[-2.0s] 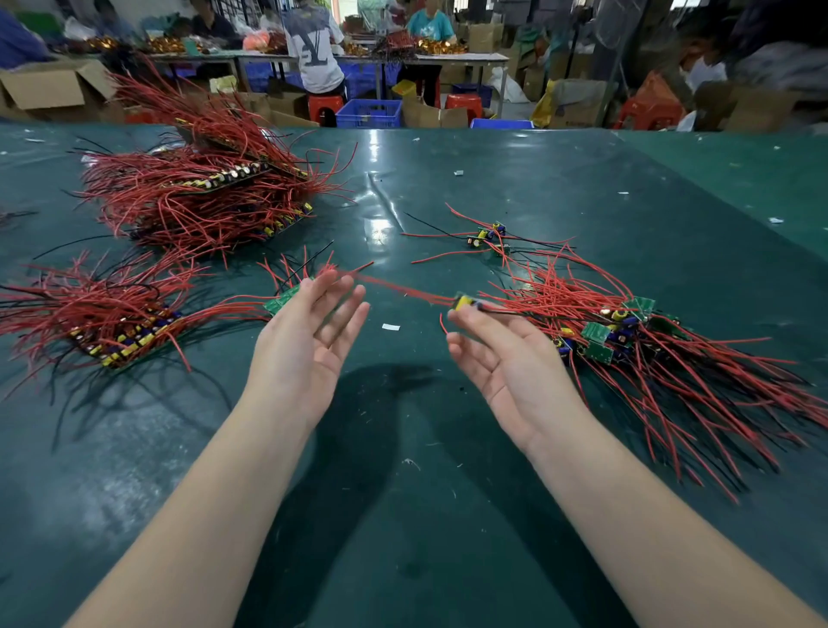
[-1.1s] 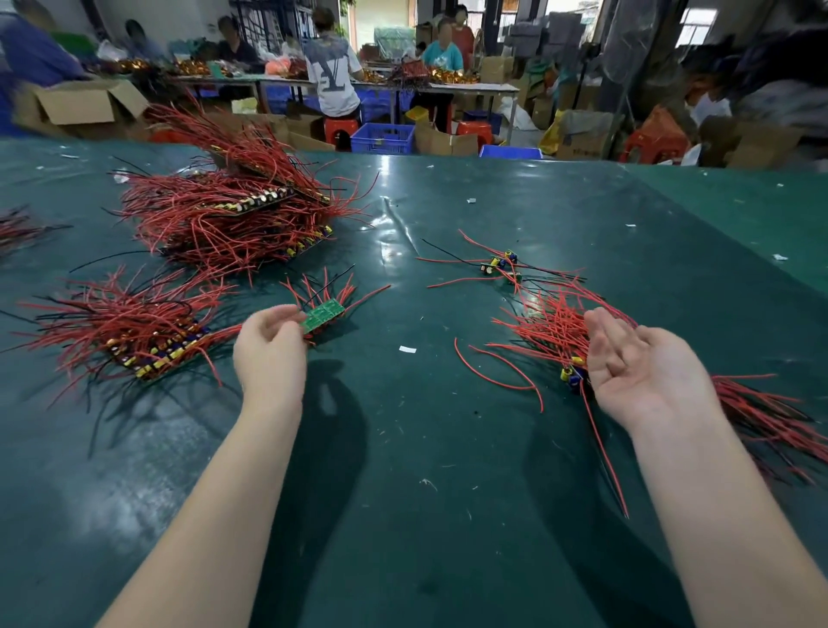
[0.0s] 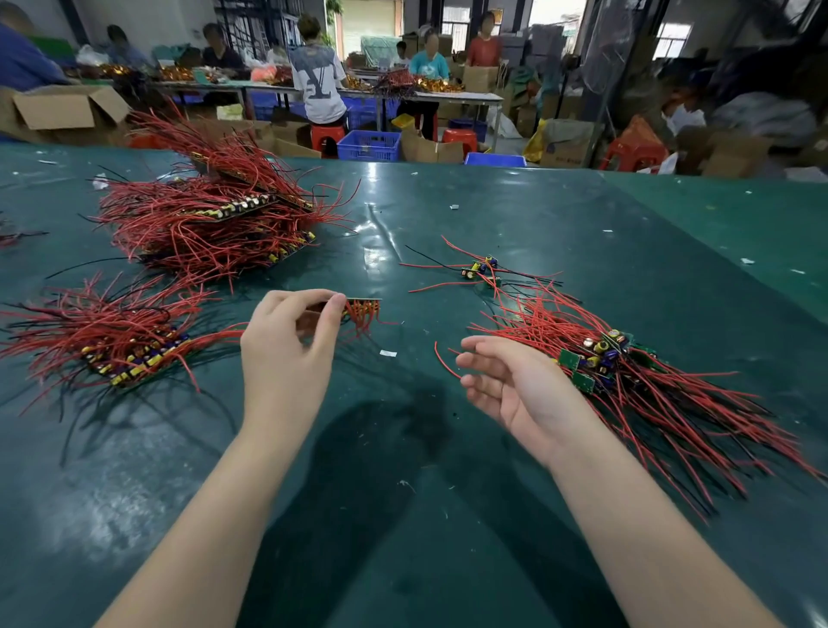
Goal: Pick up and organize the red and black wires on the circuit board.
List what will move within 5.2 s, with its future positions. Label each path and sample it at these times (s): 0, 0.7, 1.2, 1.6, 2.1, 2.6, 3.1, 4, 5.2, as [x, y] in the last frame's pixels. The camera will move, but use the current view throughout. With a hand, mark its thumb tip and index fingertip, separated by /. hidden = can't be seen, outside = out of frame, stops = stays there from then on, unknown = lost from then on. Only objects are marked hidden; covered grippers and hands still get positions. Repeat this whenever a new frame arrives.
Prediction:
strip of green circuit boards with red and black wires: [349, 309] [395, 319] [401, 326] [413, 345] [412, 352] [412, 365] [409, 362] [447, 311] [321, 351]
left hand: [336, 294]/[340, 295] [359, 306]/[370, 327] [386, 311]/[399, 328] [413, 342]/[428, 343] [411, 347]/[427, 351] [420, 359]/[432, 357] [408, 351]/[427, 354] [370, 332]/[372, 306] [360, 342]/[351, 279]
right hand: [474, 348]/[459, 344] [449, 344]/[442, 328] [453, 355]/[430, 336] [446, 357]/[429, 356] unknown

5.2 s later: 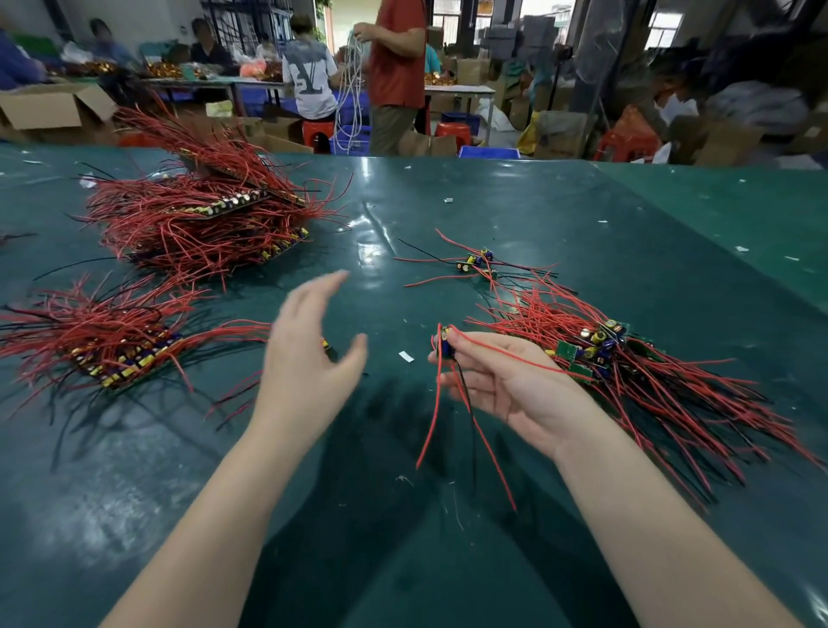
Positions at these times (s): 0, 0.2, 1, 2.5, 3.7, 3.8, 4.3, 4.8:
small circuit board with red and black wires: [444, 344] [430, 367] [420, 364] [425, 355] [429, 380] stops
left hand: [357, 335]/[345, 271] [415, 364]/[435, 332] [412, 349]/[418, 347] [394, 333]/[401, 322] [405, 345]/[412, 343] [407, 341]/[414, 339] [387, 329]/[388, 327] [395, 330]/[395, 322]
right hand: [445, 337]/[427, 344] [424, 366]/[418, 373] [435, 376]/[414, 398] [426, 347]/[415, 370] [418, 374]/[402, 375] [417, 372]/[403, 374] [413, 379]/[403, 368] [415, 368]/[409, 383]

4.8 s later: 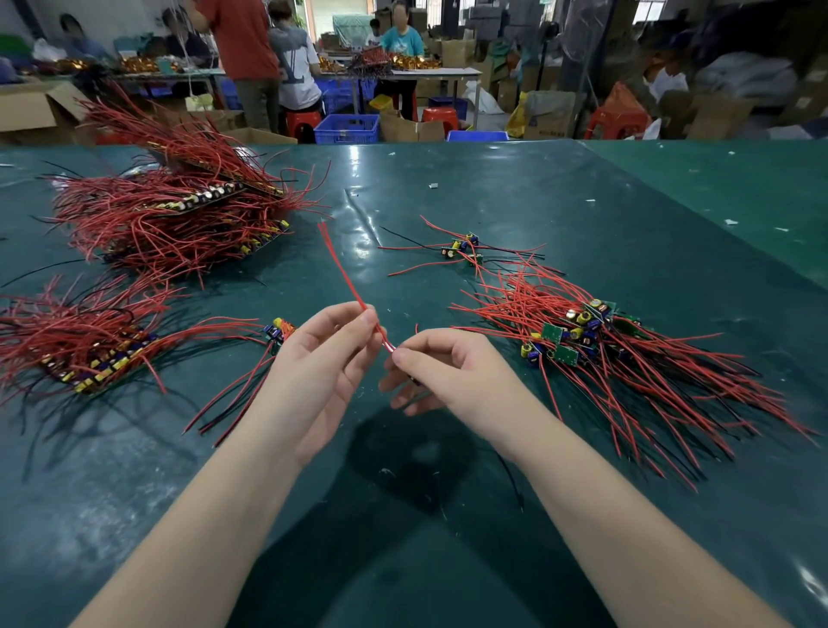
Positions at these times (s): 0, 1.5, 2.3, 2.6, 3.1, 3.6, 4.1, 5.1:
small circuit board with red and black wires: [405, 364] [414, 368] [413, 370] [410, 372] [412, 378] [403, 370] [392, 380] [396, 345]
left hand: [369, 318]/[369, 310] [367, 319]/[379, 316] [332, 298]/[342, 290] [318, 292]/[316, 281] [299, 285]/[295, 284] [308, 291]/[319, 295] [286, 292]/[293, 297] [391, 340]/[399, 343]
right hand: [392, 356]/[386, 371] [395, 353]/[387, 367] [393, 356]/[384, 368] [387, 357]/[379, 370] [385, 363]/[378, 376] [394, 366]/[391, 376] [377, 390]/[367, 386] [402, 363]/[397, 349]

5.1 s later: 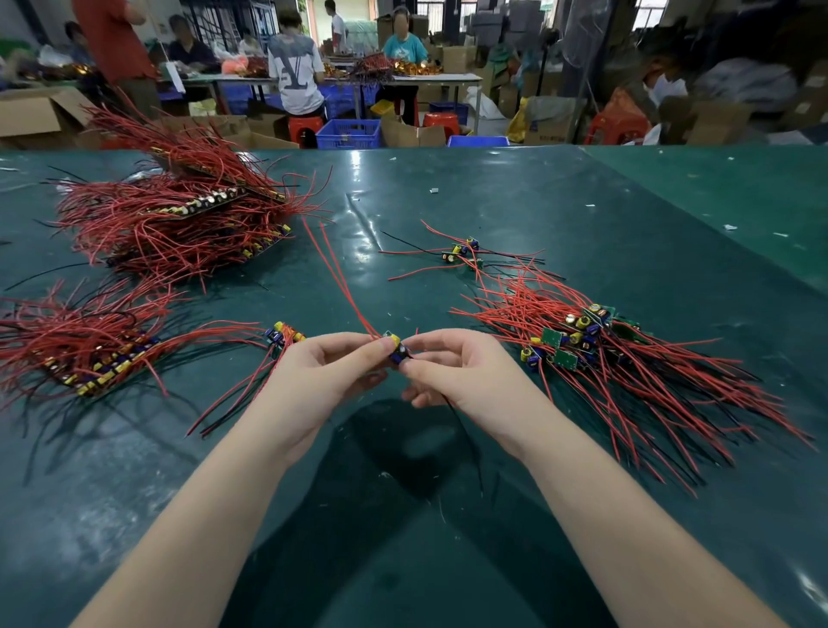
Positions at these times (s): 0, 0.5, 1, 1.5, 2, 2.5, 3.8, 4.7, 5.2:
small circuit board with red and black wires: [396, 350] [386, 345] [389, 346] [385, 341] [388, 339] [384, 336] [352, 324] [327, 307] [330, 307]
left hand: [390, 345]/[398, 348] [379, 338]/[390, 342] [382, 342]/[393, 345] [375, 336]/[389, 337] [380, 340]/[396, 341] [375, 332]/[393, 336] [344, 317]/[356, 324] [318, 303]/[332, 307] [319, 303]/[334, 306]
right hand: [402, 368]/[397, 354] [404, 351]/[391, 372] [406, 361]/[401, 374] [411, 348]/[401, 356] [423, 333]/[419, 341] [413, 344]/[398, 358] [434, 321]/[434, 358] [458, 322]/[476, 359] [470, 314]/[487, 346]

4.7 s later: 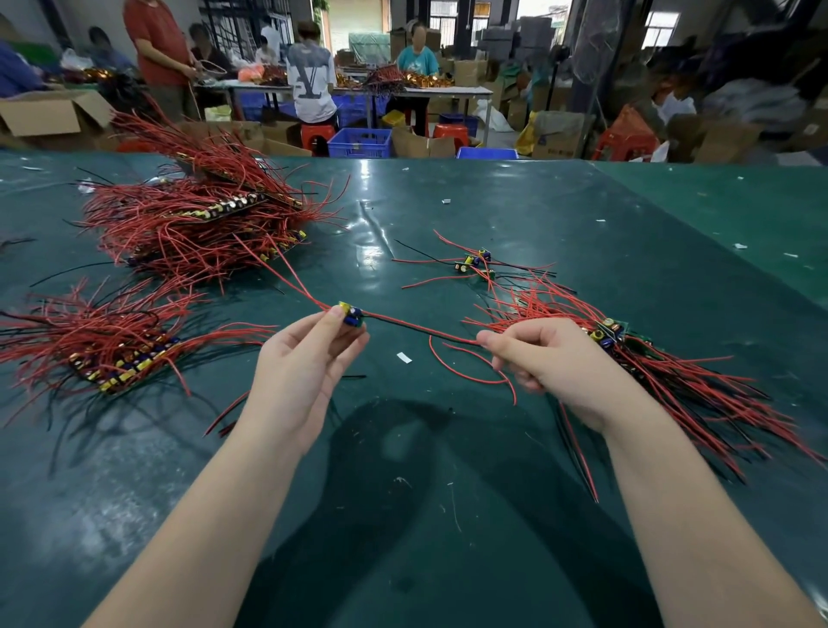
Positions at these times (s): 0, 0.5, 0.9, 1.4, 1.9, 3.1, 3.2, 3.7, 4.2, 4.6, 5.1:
strip of green circuit boards with red and black wires: [301, 339] [301, 339] [301, 339] [301, 339] [301, 339] [346, 321] [381, 314] [428, 326] [424, 356] stops
small circuit board with red and black wires: [351, 315] [353, 315] [375, 318] [499, 279] [612, 319] [606, 326] stops
left hand: [339, 310]/[352, 314] [340, 310]/[354, 313] [367, 316]/[382, 319] [414, 360]/[421, 325] [414, 359]/[413, 317] [339, 347]/[335, 328] [367, 350]/[358, 325] [408, 345]/[413, 345] [405, 348]/[415, 342] [407, 351]/[419, 348] [402, 350]/[421, 348]
right hand: [475, 333]/[492, 370] [486, 325]/[503, 357] [493, 298]/[507, 313] [502, 292]/[500, 273] [617, 320]/[615, 313] [505, 313]/[490, 305] [463, 335]/[456, 325] [439, 347]/[434, 333] [419, 367]/[412, 362] [427, 369]/[413, 358] [431, 364]/[410, 356]

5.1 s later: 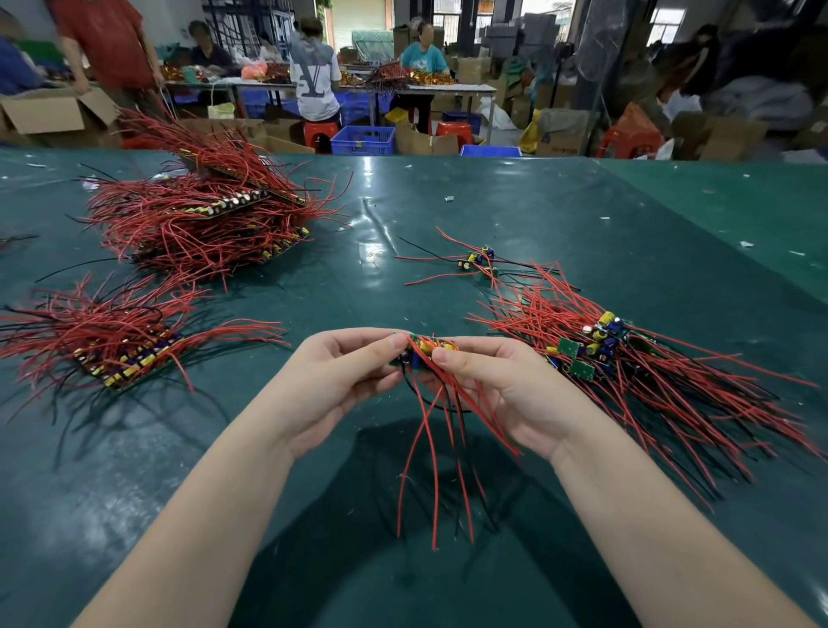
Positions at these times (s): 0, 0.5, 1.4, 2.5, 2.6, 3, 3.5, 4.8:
strip of green circuit boards with red and black wires: [424, 351] [419, 350] [422, 344] [390, 406] stops
small circuit board with red and black wires: hidden hidden hidden [421, 335] [421, 338] [412, 346] [412, 353] [432, 347]
left hand: [404, 343]/[423, 342] [399, 337]/[422, 339] [401, 333]/[425, 336] [417, 350]/[422, 328] [412, 354]/[419, 331] [402, 351]/[413, 343] [419, 359]/[424, 348] [428, 357]/[430, 343]
right hand: [434, 358]/[412, 350] [436, 353]/[406, 344] [438, 348]/[413, 345] [429, 352]/[414, 371] [425, 358]/[418, 375] [437, 356]/[433, 354] [444, 341]/[418, 360] [440, 338]/[441, 327]

